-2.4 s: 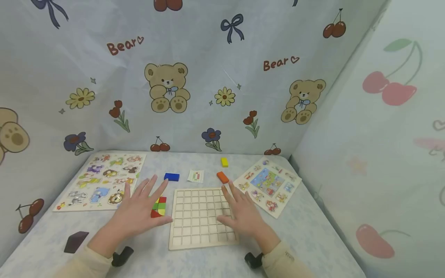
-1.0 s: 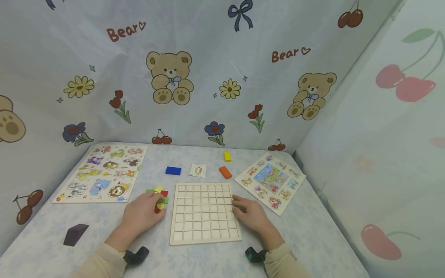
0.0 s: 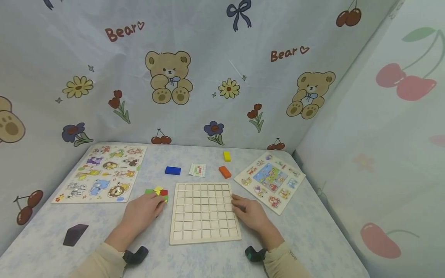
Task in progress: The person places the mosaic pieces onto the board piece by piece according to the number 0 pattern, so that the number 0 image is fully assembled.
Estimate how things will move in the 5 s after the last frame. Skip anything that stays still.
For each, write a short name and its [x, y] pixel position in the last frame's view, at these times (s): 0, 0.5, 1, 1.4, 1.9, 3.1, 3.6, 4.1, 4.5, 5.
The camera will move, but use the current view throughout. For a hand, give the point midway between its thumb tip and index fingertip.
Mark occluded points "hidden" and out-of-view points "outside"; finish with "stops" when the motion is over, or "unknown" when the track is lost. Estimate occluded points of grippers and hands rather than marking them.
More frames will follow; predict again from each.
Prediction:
yellow quarter-circle tile: [171, 202] [176, 200] [193, 193] [198, 193] stops
red square tile: hidden hidden hidden hidden hidden [146, 204] [146, 204] [148, 205] [159, 200] [195, 190]
left hand: [166, 205] [178, 201] [197, 190] [201, 192] [199, 190] [146, 206] [146, 209] [148, 206] [161, 199] [197, 190]

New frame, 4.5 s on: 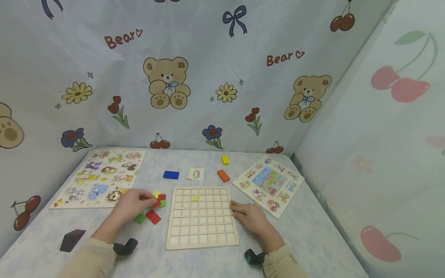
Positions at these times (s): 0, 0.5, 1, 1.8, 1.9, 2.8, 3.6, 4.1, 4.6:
red square tile: [156, 204] [193, 193] [202, 197] stops
yellow quarter-circle tile: [144, 202] [144, 202] [144, 202] [144, 202] [144, 202] [144, 202] [145, 202] [152, 198] [183, 194]
left hand: [158, 203] [195, 193] [206, 196] [160, 192] [149, 196] [144, 206] [146, 206] [153, 200] [184, 195]

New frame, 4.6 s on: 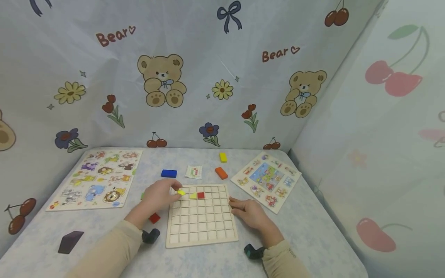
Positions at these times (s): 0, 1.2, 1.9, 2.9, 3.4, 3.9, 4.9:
yellow quarter-circle tile: [181, 192] [210, 197] stops
green square tile: [145, 196] [145, 196] [145, 196] [145, 196] [145, 196] [144, 197] [191, 203]
left hand: [183, 193] [211, 197] [212, 197] [146, 194] [147, 197] [146, 198] [194, 205]

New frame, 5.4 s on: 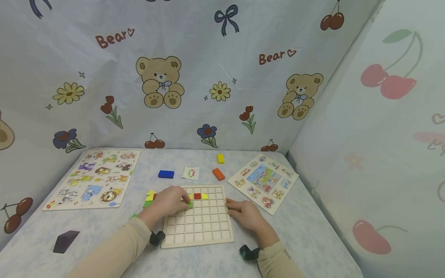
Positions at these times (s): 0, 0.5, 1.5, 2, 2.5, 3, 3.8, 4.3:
green square tile: [147, 204] [147, 204] [148, 203] [147, 203] [157, 203] [188, 212] stops
left hand: [192, 208] [192, 206] [151, 204] [149, 205] [158, 205] [190, 216] [191, 215] [187, 210]

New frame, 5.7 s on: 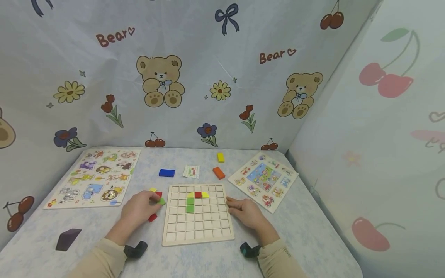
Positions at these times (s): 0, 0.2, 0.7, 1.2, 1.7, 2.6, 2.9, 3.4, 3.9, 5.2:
green square tile: [162, 202] [171, 204] [191, 220] [191, 217] stops
yellow quarter-circle tile: [150, 195] [150, 195] [150, 195] [150, 195] [150, 195] [150, 195] [151, 194] [176, 208] [190, 228] [191, 226]
left hand: [163, 205] [172, 207] [192, 225] [192, 222] [184, 208] [152, 197] [153, 198] [178, 210] [193, 234] [194, 230]

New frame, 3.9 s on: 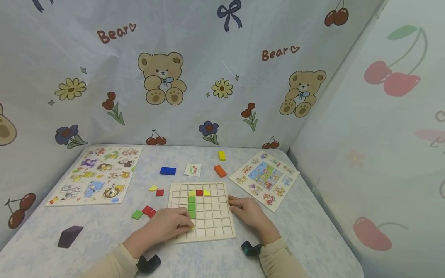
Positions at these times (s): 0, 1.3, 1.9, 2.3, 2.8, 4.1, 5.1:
green square tile: [137, 215] [137, 215] [137, 215] [137, 215] [138, 213] [180, 221] [201, 224]
left hand: [195, 232] [195, 229] [194, 219] [157, 194] [137, 213] [180, 225] [203, 229]

